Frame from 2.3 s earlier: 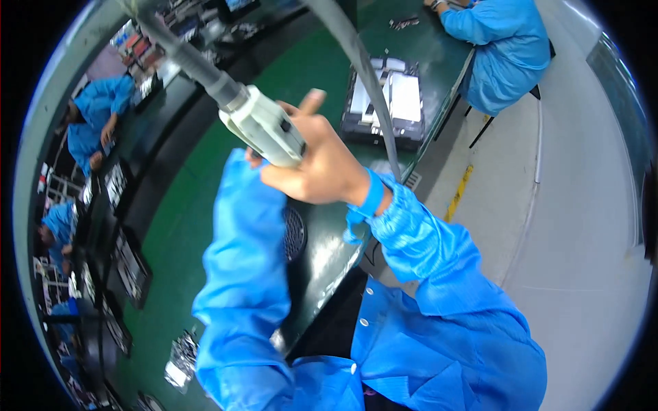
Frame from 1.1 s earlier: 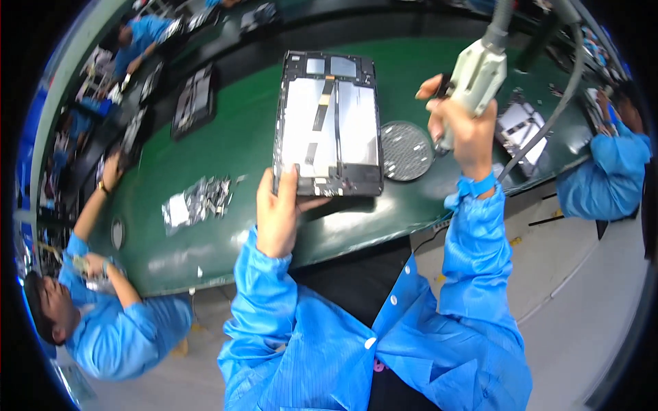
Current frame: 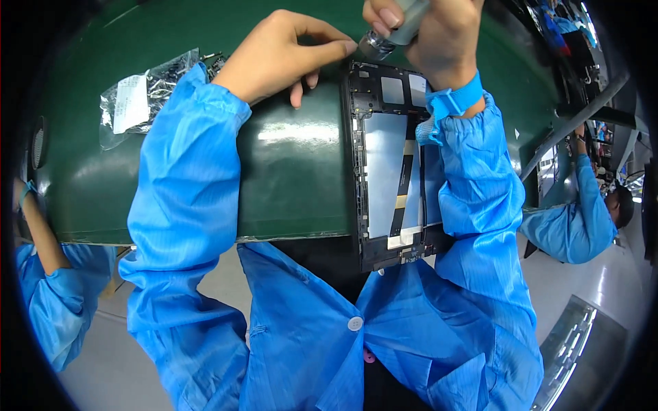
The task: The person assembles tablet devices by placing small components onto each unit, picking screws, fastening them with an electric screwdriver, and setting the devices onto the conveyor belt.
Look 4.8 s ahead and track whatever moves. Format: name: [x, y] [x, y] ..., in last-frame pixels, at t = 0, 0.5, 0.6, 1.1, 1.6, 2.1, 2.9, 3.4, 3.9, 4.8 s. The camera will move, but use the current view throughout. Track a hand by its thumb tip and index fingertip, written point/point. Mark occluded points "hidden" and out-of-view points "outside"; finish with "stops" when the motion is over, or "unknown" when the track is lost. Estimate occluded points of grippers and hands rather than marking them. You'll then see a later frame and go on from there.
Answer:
white electric screwdriver: [399, 23] [392, 36] [390, 39] [391, 37] [387, 38] [375, 46] [370, 44] [370, 38] [463, 37] [545, 84]
left hand: [348, 51]/[344, 49] [358, 56]/[354, 62] [358, 56]/[354, 62] [360, 55]/[357, 59] [359, 55]/[355, 59] [354, 54]/[348, 60] [334, 49]/[331, 56] [336, 55]/[335, 57] [326, 52]/[328, 42] [192, 115]/[174, 85]
right hand: outside outside outside outside outside outside outside outside outside [530, 57]/[520, 53]

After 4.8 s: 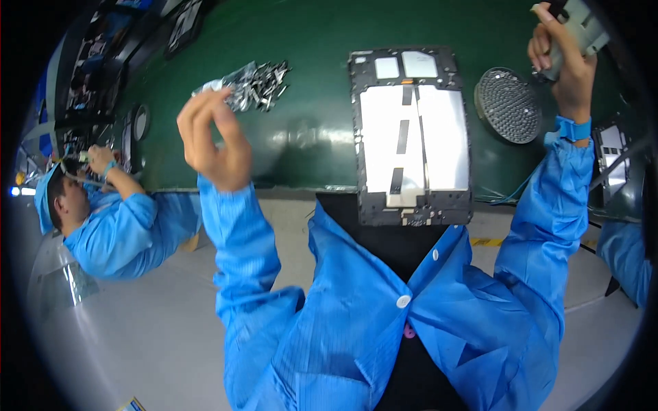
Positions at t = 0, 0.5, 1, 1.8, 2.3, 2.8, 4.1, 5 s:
white electric screwdriver: [574, 36] [575, 38] [566, 30] [570, 92] [586, 102] [563, 89] [541, 88] [535, 88]
open black tablet with silver panels: [411, 136] [395, 31] outside outside stops
left hand: [244, 104]/[233, 86] [396, 91]/[392, 38] outside [491, 96]/[505, 83] [474, 78]/[498, 77] [488, 128]/[505, 101] [455, 108]/[467, 75] [406, 65]/[412, 42]
right hand: [542, 6]/[536, 8] [541, 13]/[537, 9] [536, 19]/[528, 23] [567, 32]/[560, 30] [584, 60]/[580, 53] [554, 51]/[549, 41] [531, 48]/[524, 38] [526, 47]/[520, 41]

